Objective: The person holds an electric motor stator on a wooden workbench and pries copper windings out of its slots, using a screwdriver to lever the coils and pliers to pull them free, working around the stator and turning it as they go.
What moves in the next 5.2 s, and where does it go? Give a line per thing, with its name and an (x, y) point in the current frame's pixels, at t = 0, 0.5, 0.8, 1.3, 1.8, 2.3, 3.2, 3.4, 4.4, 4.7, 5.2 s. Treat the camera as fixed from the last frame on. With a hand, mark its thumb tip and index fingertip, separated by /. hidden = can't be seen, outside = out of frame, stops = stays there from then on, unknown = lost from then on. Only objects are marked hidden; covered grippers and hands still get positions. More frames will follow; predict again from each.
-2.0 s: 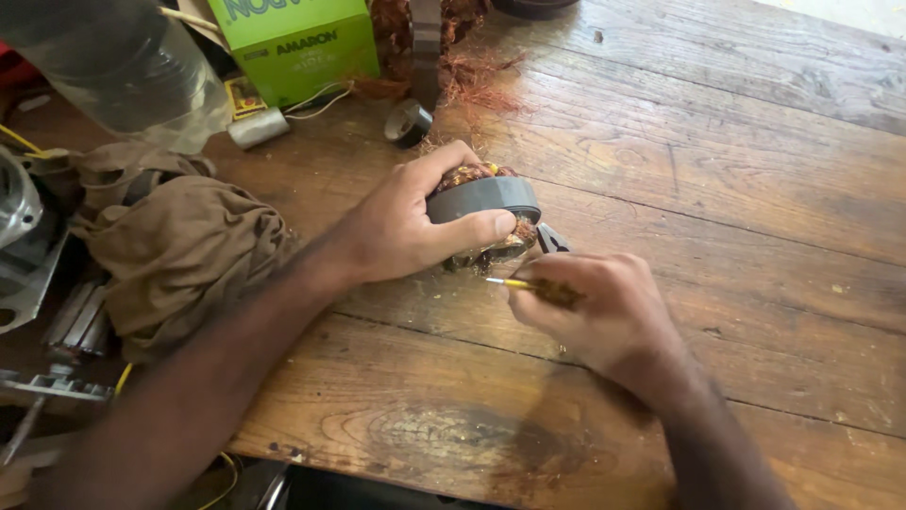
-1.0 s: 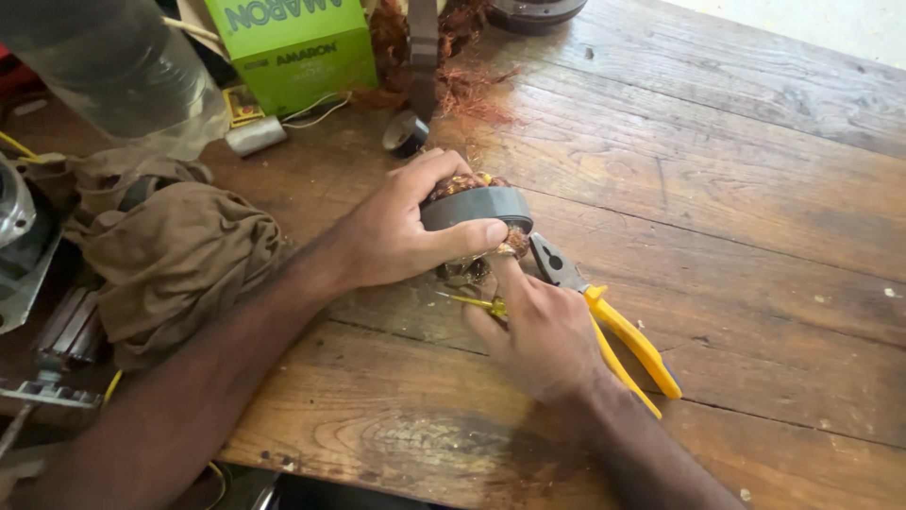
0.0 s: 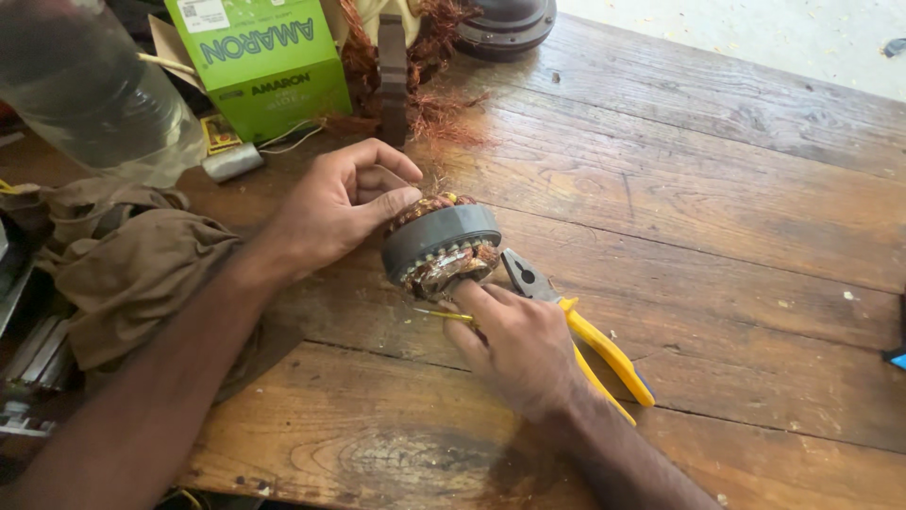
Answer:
motor stator with copper windings: (442, 245) (446, 244) (440, 244) (436, 251) (435, 246) (442, 246) (427, 283) (421, 286) (443, 275) stops
small yellow screwdriver: (450, 315) (453, 312) (456, 313) (436, 320) (437, 316) (446, 311) (528, 316) (526, 331) (482, 323) (492, 345) (498, 338)
left hand: (413, 197)/(414, 184) (400, 222)/(413, 201) (399, 220)/(397, 206) (398, 212)/(405, 199) (392, 223)/(391, 209) (390, 215)/(383, 218) (399, 220)/(389, 210) (409, 274)/(411, 233) (432, 299)/(433, 262) (430, 300)/(430, 263) (430, 301)/(420, 274)
right hand: (450, 323)/(463, 307) (458, 321)/(462, 297) (456, 319)/(468, 307) (446, 326)/(451, 303) (443, 322)/(452, 302) (453, 319)/(458, 304) (504, 344)/(508, 323) (514, 356)/(497, 321) (495, 339)/(492, 335) (479, 319)/(476, 352) (489, 311)/(476, 335)

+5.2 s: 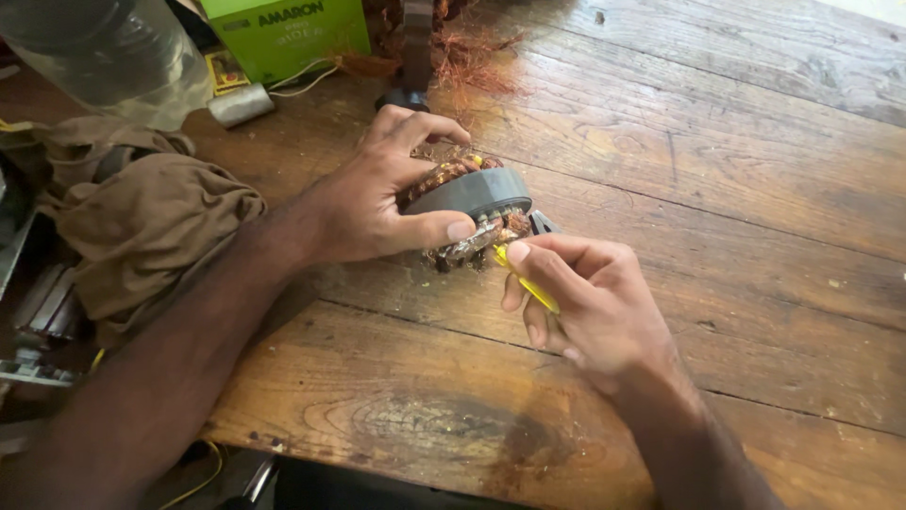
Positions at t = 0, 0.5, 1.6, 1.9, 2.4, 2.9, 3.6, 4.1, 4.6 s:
motor stator with copper windings: (469, 207) (471, 214) (458, 214) (458, 211) (457, 203) (445, 195) (439, 192) (448, 193) (446, 187)
small yellow screwdriver: (529, 282) (562, 277) (576, 268) (559, 264) (542, 262) (531, 257) (517, 255) (532, 256) (540, 244)
left hand: (456, 237)/(444, 213) (457, 239)/(453, 211) (447, 240)/(447, 209) (446, 238)/(449, 204) (443, 227)/(443, 206) (440, 216)/(441, 178) (434, 215)/(445, 176) (440, 213)/(450, 191) (442, 207)/(454, 147)
right hand: (521, 251)/(505, 278) (551, 279)/(548, 269) (561, 278)/(556, 258) (541, 271)/(544, 255) (521, 264)/(517, 253) (509, 258)/(499, 257) (491, 251)/(483, 246) (505, 240)/(495, 233) (511, 224)/(498, 220)

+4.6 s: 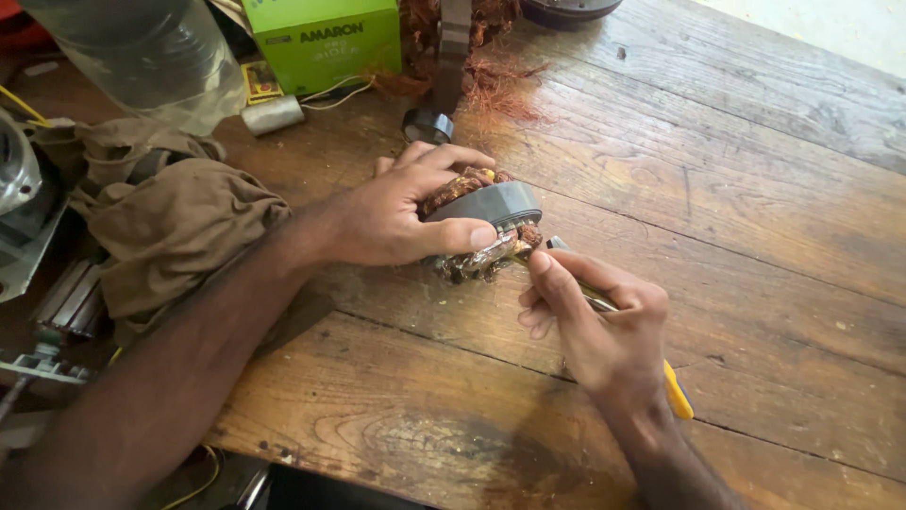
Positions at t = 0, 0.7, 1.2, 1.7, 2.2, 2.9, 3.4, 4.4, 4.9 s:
motor stator with copper windings: (480, 221) (481, 226) (480, 224) (485, 226) (481, 221) (474, 221) (447, 234) (433, 223) (439, 225)
small yellow screwdriver: (578, 288) (566, 296) (561, 295) (567, 306) (580, 313) (610, 238) (562, 272) stops
left hand: (479, 243)/(487, 180) (481, 249)/(488, 175) (478, 247)/(491, 173) (485, 245)/(484, 195) (479, 240)/(479, 179) (469, 244)/(475, 176) (446, 262)/(453, 187) (426, 249)/(435, 177) (433, 247)/(439, 176)
right hand: (544, 263)/(530, 256) (529, 287)/(529, 272) (526, 284)/(525, 271) (527, 288)/(530, 270) (533, 268)/(532, 252) (622, 227)/(622, 218) (735, 225)/(745, 201) outside outside

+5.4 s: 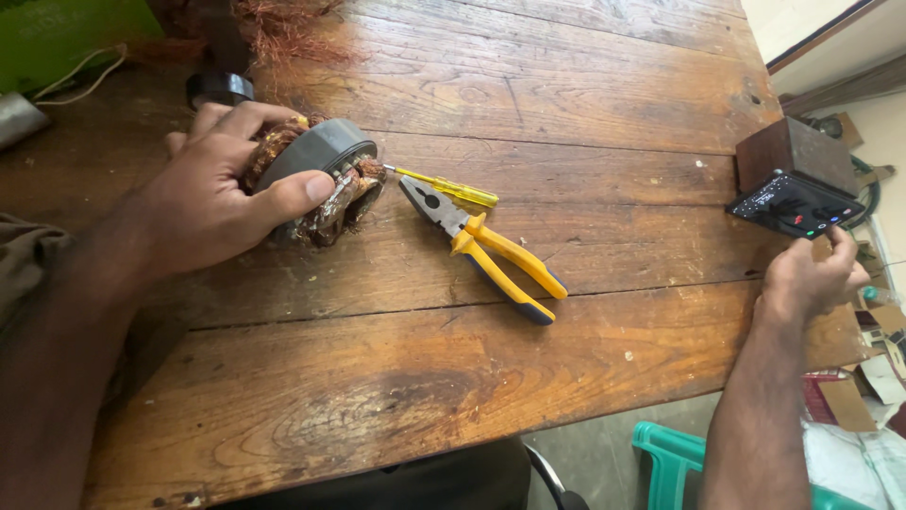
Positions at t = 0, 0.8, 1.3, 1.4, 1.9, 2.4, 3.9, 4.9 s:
motor stator with copper windings: (316, 174) (314, 177) (315, 176) (314, 176) (309, 179) (328, 144) (365, 148) (374, 148)
left hand: (315, 194)/(293, 128) (314, 197)/(294, 131) (314, 196)/(297, 130) (313, 196)/(294, 130) (315, 198)/(301, 126) (333, 166)/(325, 112) (388, 174)/(376, 94) (399, 174)/(386, 100)
right hand: (810, 217)/(839, 214) (815, 240)/(851, 206) (818, 238)/(820, 209) (819, 239)/(819, 214) (686, 189)/(682, 163) (385, 193)/(392, 172) (392, 182)/(388, 210) (399, 189)/(401, 208)

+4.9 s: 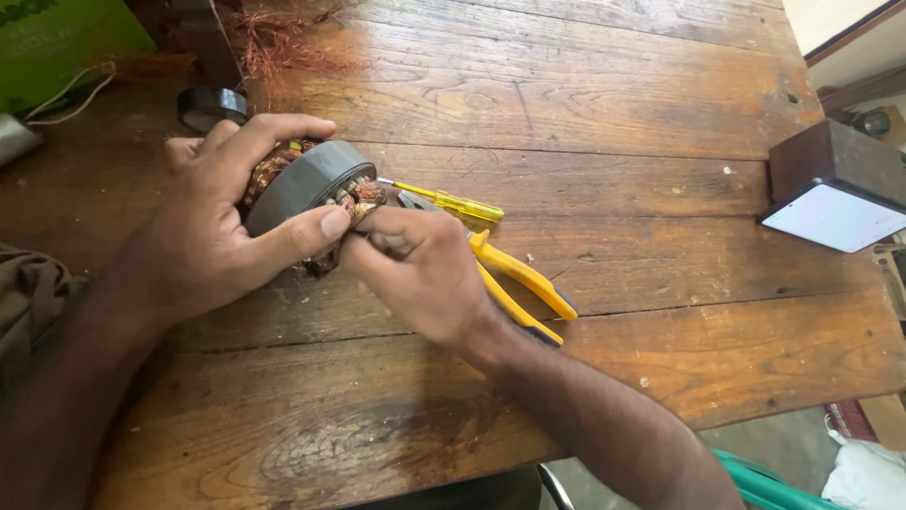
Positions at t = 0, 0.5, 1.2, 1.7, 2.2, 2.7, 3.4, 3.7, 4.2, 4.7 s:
motor stator with copper windings: (311, 195) (305, 200) (312, 205) (315, 216) (309, 213) (312, 215) (322, 228) (309, 249) (251, 278) (294, 262)
left hand: (339, 229)/(327, 136) (332, 232)/(328, 138) (324, 243)/(309, 148) (265, 164)/(259, 168) (264, 178)/(276, 187) (275, 219)/(274, 173) (282, 231)/(261, 191) (285, 255)/(294, 146) (283, 310)/(263, 195) (321, 298)/(283, 190)
right hand: (345, 241)/(352, 261) (340, 259)/(350, 238) (348, 272)/(363, 240) (351, 276)/(378, 256) (346, 269)/(366, 246) (353, 269)/(373, 253) (392, 202)/(386, 145) (392, 204)/(402, 140) (365, 317)/(372, 327) (298, 359)/(320, 332)

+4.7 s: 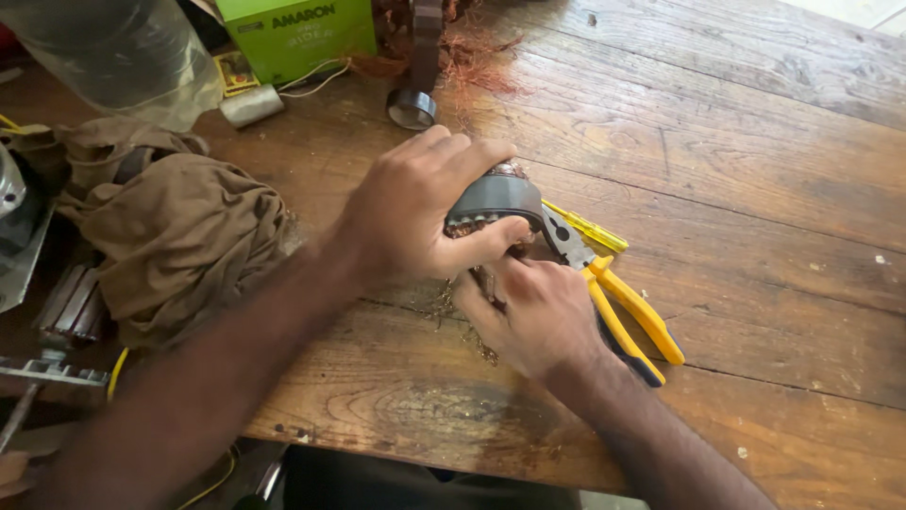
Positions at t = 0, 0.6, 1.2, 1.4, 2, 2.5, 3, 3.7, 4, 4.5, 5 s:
motor stator with copper windings: (491, 208) (492, 212) (486, 206) (486, 202) (499, 217) (506, 194) (505, 212) (508, 212) (496, 206) (453, 209) (401, 209)
yellow-handled pliers: (596, 275) (596, 275) (596, 275) (596, 275) (596, 275) (596, 275) (596, 275) (596, 275) (596, 275) (578, 294) (556, 346)
left hand: (516, 235)/(507, 151) (520, 240)/(504, 151) (518, 232)/(492, 145) (519, 227)/(495, 141) (527, 242)/(505, 155) (539, 212)/(514, 137) (537, 234)/(514, 155) (515, 227)/(515, 156) (495, 208)/(497, 150) (446, 205)/(456, 148) (398, 210)/(411, 147)
right hand: (466, 287)/(482, 273) (475, 289)/(476, 270) (488, 330)/(490, 321) (487, 319)/(476, 307) (480, 284)/(500, 274) (491, 251)/(497, 245) (496, 270)/(510, 269) (485, 283)/(503, 281) (524, 276)/(529, 278) (577, 349)/(614, 345) (532, 411)/(559, 375)

